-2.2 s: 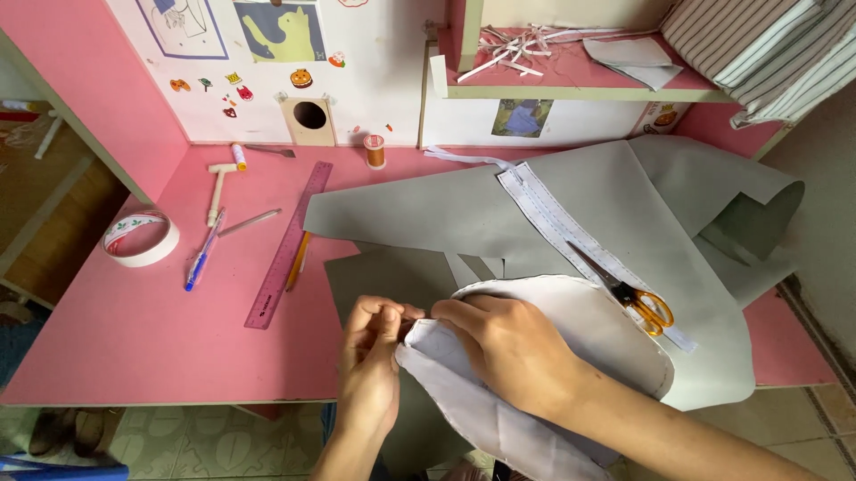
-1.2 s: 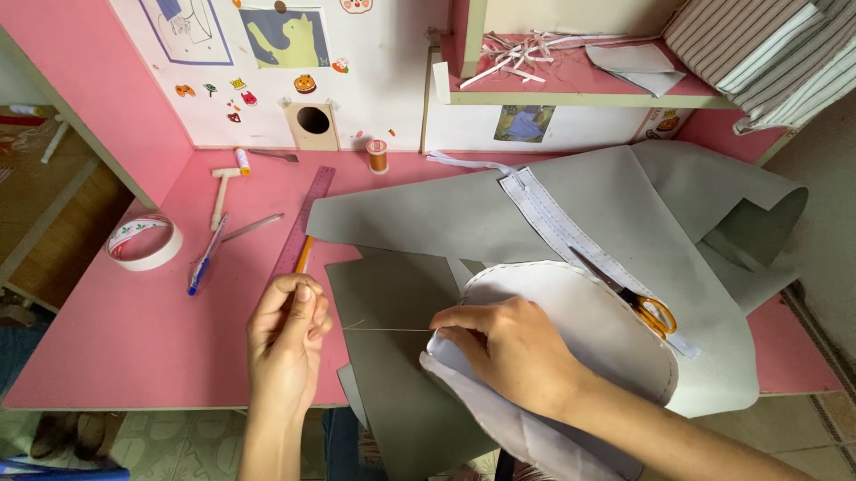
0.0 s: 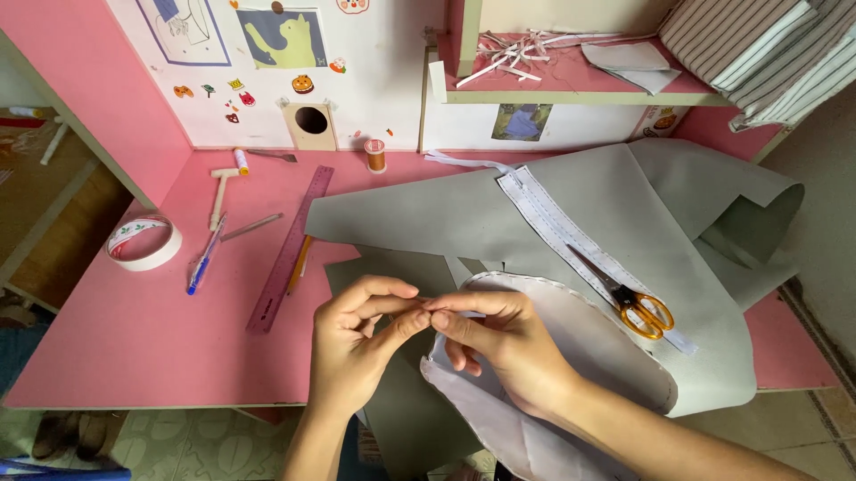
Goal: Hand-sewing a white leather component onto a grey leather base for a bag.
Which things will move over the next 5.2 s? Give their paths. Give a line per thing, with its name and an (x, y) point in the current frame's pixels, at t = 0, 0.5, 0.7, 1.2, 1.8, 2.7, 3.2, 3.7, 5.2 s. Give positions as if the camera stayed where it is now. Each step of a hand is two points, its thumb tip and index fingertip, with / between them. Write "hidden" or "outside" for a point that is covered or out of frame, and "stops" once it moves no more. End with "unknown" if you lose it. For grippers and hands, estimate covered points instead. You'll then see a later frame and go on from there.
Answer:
white-lined grey leather bag: (551, 374) (550, 376) (543, 378) (544, 388) (541, 393) (541, 394) (542, 395) (547, 400) (434, 244)
sewing needle with thread: (427, 307) (460, 286) (450, 297) (439, 341) (436, 345) (434, 346) (434, 345) hidden hidden
left hand: (427, 316)/(413, 297) (452, 345)/(435, 351) (441, 360)/(414, 331) (423, 348)/(430, 361) (432, 353)/(432, 359) (426, 351)/(428, 350) (426, 351)/(428, 348) (428, 358)/(436, 358) (436, 359)/(401, 304)
right hand: (435, 320)/(421, 315) (467, 289)/(463, 296) (468, 306)/(454, 310) (456, 345)/(437, 350) (453, 342)/(437, 359) (452, 344)/(438, 362) (450, 344)/(443, 366) (454, 351)/(425, 364) (420, 273)/(413, 292)

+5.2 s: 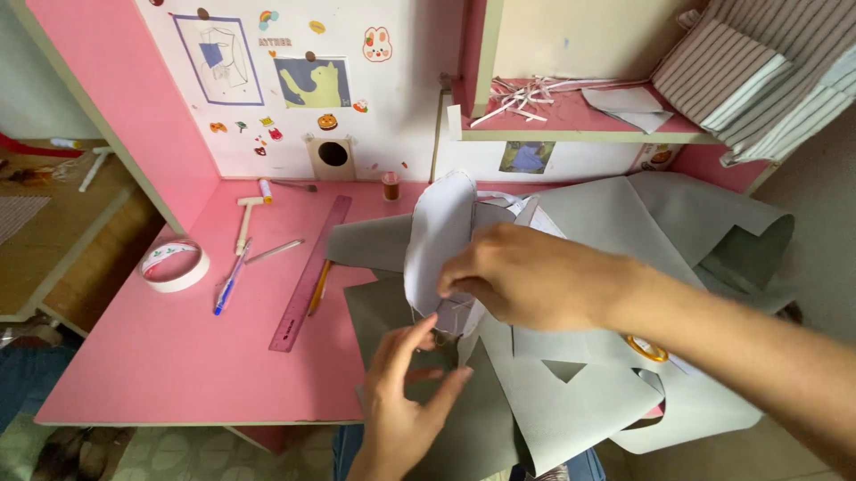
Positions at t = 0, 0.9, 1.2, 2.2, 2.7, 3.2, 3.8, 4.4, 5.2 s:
white-lined grey leather bag: (468, 261) (464, 283) (486, 277) (523, 277) (522, 278) (544, 288) (542, 288) (554, 294) (547, 339)
sewing needle with thread: hidden (494, 352) (515, 358) (537, 361) (538, 359) (544, 364) (545, 366) hidden hidden
left hand: (464, 369)/(433, 317) (473, 355)/(470, 352) (505, 356)/(502, 357) (533, 359)/(535, 355) (535, 359)/(533, 355) (539, 364)/(545, 359) (532, 363)/(545, 361) (527, 366)/(545, 373) (444, 325)/(453, 337)
right hand: (453, 287)/(445, 304) (504, 365)/(487, 363) (525, 369)/(507, 361) (545, 373)/(525, 358) (546, 375)/(526, 359) (552, 373)/(531, 373) (557, 369)/(536, 375) (636, 301)/(629, 295) (487, 321)/(501, 338)

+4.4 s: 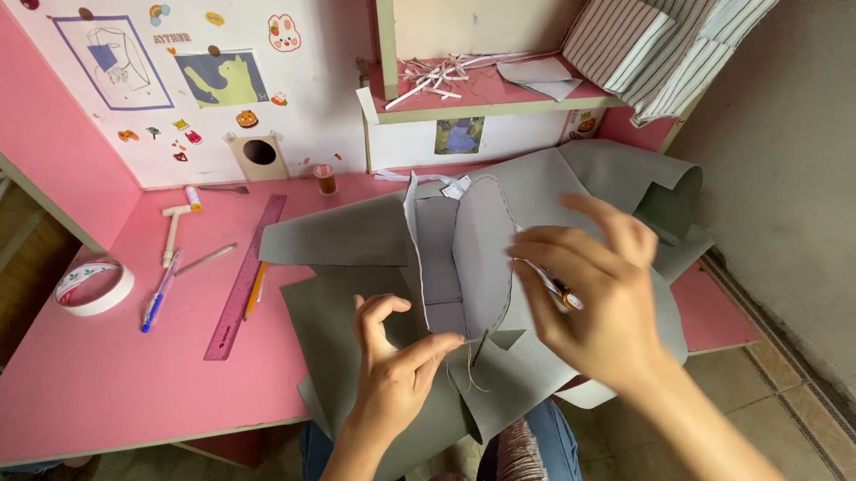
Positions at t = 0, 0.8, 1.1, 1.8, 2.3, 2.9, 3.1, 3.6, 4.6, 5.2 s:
white-lined grey leather bag: (461, 265) (459, 310) (452, 304) (466, 308) (471, 343) (475, 375) (476, 380) (479, 383) stops
sewing needle with thread: hidden hidden hidden (404, 289) (450, 295) (375, 354) (372, 360) stops
left hand: (442, 339)/(459, 343) (359, 309)/(369, 320) (363, 311)/(371, 316) (366, 316)/(373, 329) (362, 323)/(373, 332) (367, 356)/(363, 347) (365, 353)/(358, 358) (367, 352)/(368, 364) (365, 357)/(365, 372) (367, 359)/(363, 374)
right hand: (518, 260)/(510, 254) (404, 300)/(417, 315) (376, 306)/(384, 311) (405, 287)/(417, 301) (457, 297)/(464, 313) (380, 360)/(378, 369) (385, 359)/(387, 379) (386, 362)/(382, 379) (386, 361)/(385, 386) (387, 361)/(402, 388)

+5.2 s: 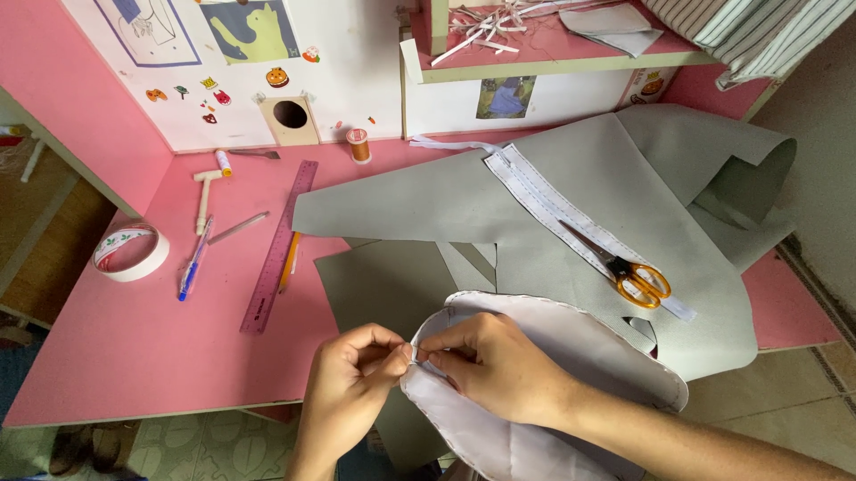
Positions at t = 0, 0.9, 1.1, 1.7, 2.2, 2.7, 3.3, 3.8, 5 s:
white-lined grey leather bag: (540, 390) (545, 377) (540, 393) (532, 406) (534, 409) (537, 409) (536, 407) (535, 409) (545, 383)
sewing needle with thread: (419, 355) hidden hidden hidden (438, 357) hidden hidden hidden hidden
left hand: (412, 350)/(408, 366) (416, 360)/(412, 360) (421, 371)/(414, 375) (402, 374)/(408, 380) (404, 371)/(399, 379) (407, 370)/(402, 375) (407, 366)/(405, 372) (406, 366)/(404, 372) (410, 350)/(404, 319)
right hand: (436, 355)/(453, 387) (432, 345)/(420, 368) (438, 354)/(420, 375) (448, 361)/(416, 370) (464, 361)/(447, 376) (439, 361)/(422, 369) (442, 361)/(422, 366) (446, 364)/(418, 368) (439, 348)/(447, 375)

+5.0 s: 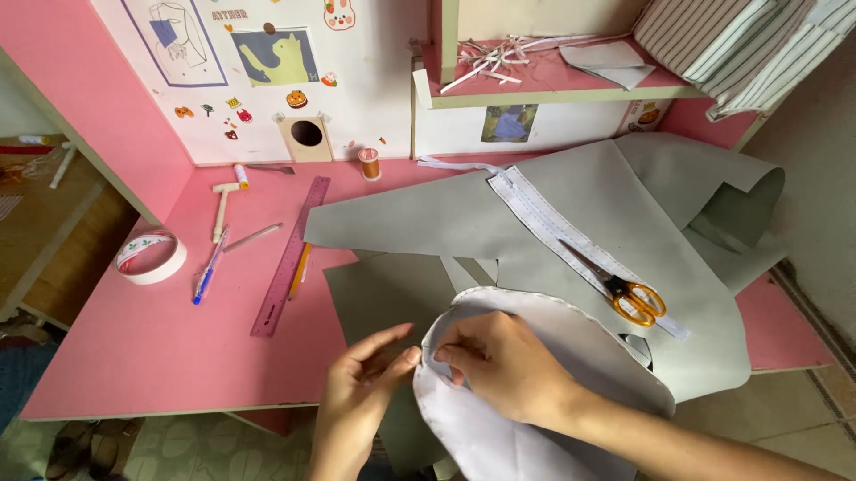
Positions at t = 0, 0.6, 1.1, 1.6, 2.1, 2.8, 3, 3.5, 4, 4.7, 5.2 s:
white-lined grey leather bag: (542, 385) (538, 367) (530, 333) (531, 328) (534, 344) (532, 342) (532, 342) (536, 364) (530, 365) (531, 354) (529, 355)
sewing needle with thread: hidden (412, 319) (406, 315) (399, 311) (340, 285) (363, 289) (411, 288) (447, 285) (453, 305) (434, 330) (432, 328)
left hand: (416, 355)/(411, 326) (399, 317)/(413, 324) (400, 306)/(409, 306) (382, 299)/(385, 304) (338, 297)/(336, 298) (350, 294)/(366, 298) (403, 283)/(415, 286) (432, 352)/(399, 349) (426, 346)/(420, 328) (415, 338)/(417, 329) (414, 336)/(418, 331)
right hand: (443, 352)/(450, 377) (435, 322)/(435, 335) (431, 312)/(424, 307) (444, 315)/(437, 321) (446, 331)/(429, 323) (439, 307)/(424, 284) (407, 310)/(390, 296) (462, 282)/(437, 282) (468, 311)/(445, 321) (452, 336)/(441, 344) (454, 333)/(436, 337)

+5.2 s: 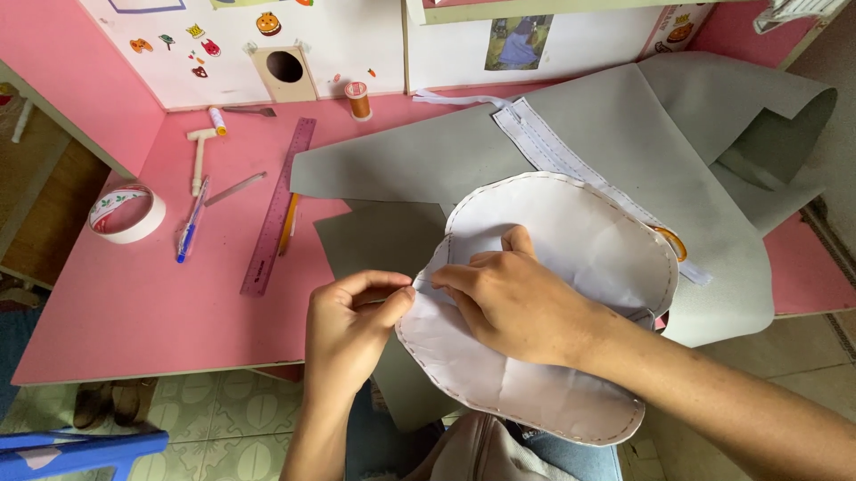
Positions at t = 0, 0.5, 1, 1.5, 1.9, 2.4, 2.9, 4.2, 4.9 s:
white-lined grey leather bag: (538, 310) (536, 311) (535, 324) (539, 344) (561, 321) (587, 296) (561, 291) (463, 255) (468, 256)
sewing needle with thread: (428, 283) (425, 284) (422, 283) hidden hidden hidden (450, 139) (492, 293) (490, 293)
left hand: (408, 292)/(413, 287) (409, 292)/(413, 287) (406, 295)/(411, 289) (419, 305)/(424, 296) (396, 267)/(440, 261) (462, 319)/(458, 309) (435, 284)/(436, 297) (471, 295)/(466, 287) (476, 298)/(472, 291)
right hand: (453, 288)/(434, 292) (453, 291)/(434, 294) (463, 290)/(455, 309) (433, 297)/(450, 314) (444, 299)/(430, 315) (554, 308)/(527, 344) (497, 139)/(471, 179) (512, 309)/(477, 306) (515, 311)/(482, 310)

